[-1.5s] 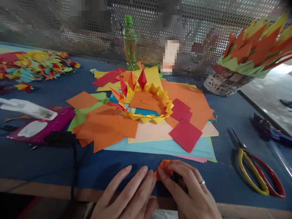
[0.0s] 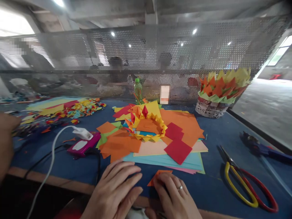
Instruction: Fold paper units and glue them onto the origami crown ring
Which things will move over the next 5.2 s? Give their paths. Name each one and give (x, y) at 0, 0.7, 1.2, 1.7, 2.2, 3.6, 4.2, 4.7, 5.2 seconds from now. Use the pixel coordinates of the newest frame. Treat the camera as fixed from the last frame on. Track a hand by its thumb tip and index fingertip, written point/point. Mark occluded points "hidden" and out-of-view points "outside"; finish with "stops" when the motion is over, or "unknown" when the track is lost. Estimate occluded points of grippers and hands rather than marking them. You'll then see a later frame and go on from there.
folded orange paper unit: (157, 176) (163, 177) (170, 189) (174, 174) (189, 172) (163, 139) (153, 134) (153, 137) (154, 138)
blue hot glue gun: (262, 148) (262, 148) (262, 148) (262, 148) (262, 148) (260, 125) (186, 139) (187, 145) (188, 151)
left hand: (137, 183)/(144, 177) (132, 180)/(140, 176) (142, 193)/(150, 197) (176, 178)/(171, 174) (196, 174)/(190, 168) (163, 134)/(157, 142) (154, 127)/(150, 136) (155, 130)/(151, 138) (156, 131)/(152, 140)
right hand: (152, 202)/(153, 181) (154, 209)/(151, 190) (181, 202)/(171, 195) (189, 182)/(185, 179) (211, 190)/(205, 192) (240, 129)/(232, 136) (178, 146)/(181, 154) unknown

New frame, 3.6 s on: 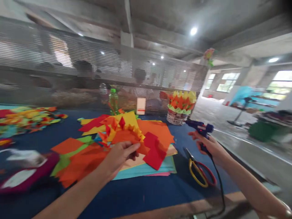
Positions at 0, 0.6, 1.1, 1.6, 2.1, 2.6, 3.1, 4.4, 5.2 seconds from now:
folded orange paper unit: (142, 148) (132, 145) (132, 148) (132, 149) (133, 149) (133, 148) (131, 147) (128, 142) (127, 141)
blue hot glue gun: (202, 128) (161, 145) (162, 151) (163, 156) (164, 156) (163, 156) stops
left hand: (141, 143)/(135, 152) (132, 138)/(128, 147) (133, 140)/(130, 150) (135, 142)/(131, 152) (135, 142)/(131, 152) (135, 141)/(131, 151) (133, 139)/(127, 150) (129, 136)/(128, 145) (128, 136)/(126, 145)
right hand: (193, 132)/(190, 138) (154, 153)/(157, 159) unknown

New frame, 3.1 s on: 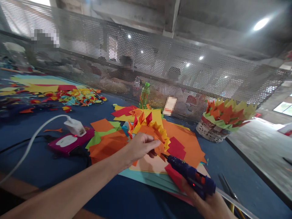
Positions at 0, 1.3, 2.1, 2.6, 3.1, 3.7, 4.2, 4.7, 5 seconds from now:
folded orange paper unit: (160, 150) (157, 143) (157, 142) (158, 140) (158, 140) (157, 141) (152, 131) (143, 116) (139, 120)
blue hot glue gun: (191, 176) (192, 175) (192, 174) (196, 167) outside (272, 190) (276, 199) stops
left hand: (164, 142)/(154, 152) (159, 137)/(157, 147) (158, 136)/(154, 145) (158, 134)/(154, 143) (161, 136)/(155, 144) (160, 137)/(156, 144) (154, 124)/(153, 127) (143, 110)/(144, 111) (139, 113)/(141, 117)
right hand: (184, 187)/(184, 182) (184, 183)/(185, 179) (185, 184)/(185, 182) (189, 180)/(189, 180) outside (269, 191)/(267, 183) (247, 164)/(226, 154) (142, 148)/(145, 138) (140, 148)/(143, 141)

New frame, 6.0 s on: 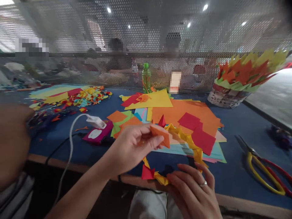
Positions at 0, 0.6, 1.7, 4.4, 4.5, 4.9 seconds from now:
folded orange paper unit: (161, 135) (169, 161) (170, 171) (168, 173) (169, 173) (169, 170)
left hand: (165, 137)/(168, 138) (171, 163)/(179, 166) (169, 173)/(179, 178) unknown
right hand: (171, 181)/(168, 178) (175, 183)/(171, 185) (176, 185)/(174, 189) (171, 177)/(174, 181) (171, 177)/(174, 182) (169, 173)/(174, 179)

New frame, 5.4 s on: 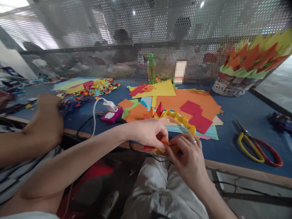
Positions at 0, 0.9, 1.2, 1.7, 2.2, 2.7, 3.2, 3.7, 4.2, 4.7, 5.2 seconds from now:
folded orange paper unit: (166, 143) (165, 141) (167, 146) (163, 147) (163, 152) (163, 154) (165, 152) (162, 152) (164, 150) (164, 148) (161, 141)
yellow origami crown ring: (170, 130) (168, 130) (167, 131) (165, 131) (165, 132) (165, 132) (164, 132) (165, 131) (164, 131) (165, 131) (166, 126)
left hand: (163, 149)/(165, 149) (163, 143)/(171, 141) (162, 151)/(171, 142) (139, 138)/(142, 127) (148, 155)/(147, 153) (150, 148)/(150, 149) (147, 148)/(148, 150) (148, 145)/(149, 147) (141, 145)/(141, 146) (150, 147)/(155, 137) (145, 140)/(153, 143)
right hand: (167, 144)/(171, 148) (164, 148)/(168, 144) (164, 147)/(167, 149) (160, 151)/(165, 149) (163, 150)/(162, 151) (169, 150)/(161, 153) (165, 149)/(161, 147) (167, 148)/(161, 152) (172, 151)/(173, 137) (184, 144)/(177, 144) (180, 136)/(175, 135)

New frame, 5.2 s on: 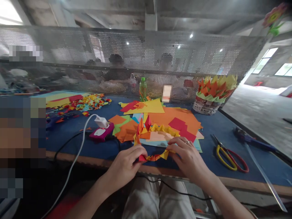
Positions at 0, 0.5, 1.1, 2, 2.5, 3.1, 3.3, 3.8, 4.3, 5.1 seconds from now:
folded orange paper unit: (154, 158) (155, 134) (148, 127) stops
yellow origami crown ring: (158, 142) (159, 122) (155, 121) stops
red paper square: (187, 137) (187, 137) (187, 137) (186, 138) (187, 136) (185, 146) (196, 141) (204, 138) (201, 139) (171, 152)
left hand: (139, 157)/(147, 159) (143, 134)/(147, 137) (145, 123)/(145, 119) (144, 121)/(144, 116) (162, 157)/(166, 157) (164, 152)/(167, 148) (166, 157)/(172, 155) (183, 178)/(178, 151) (175, 166)/(184, 157) (158, 164)/(168, 163)
right hand: (171, 150)/(166, 150) (172, 133)/(170, 133) (190, 137)/(188, 133) (189, 139)/(191, 133) (192, 140)/(191, 134) (189, 149)/(188, 141) (199, 145)/(199, 139) (212, 145)/(213, 140) (208, 146)/(211, 140) (203, 159)/(202, 152)

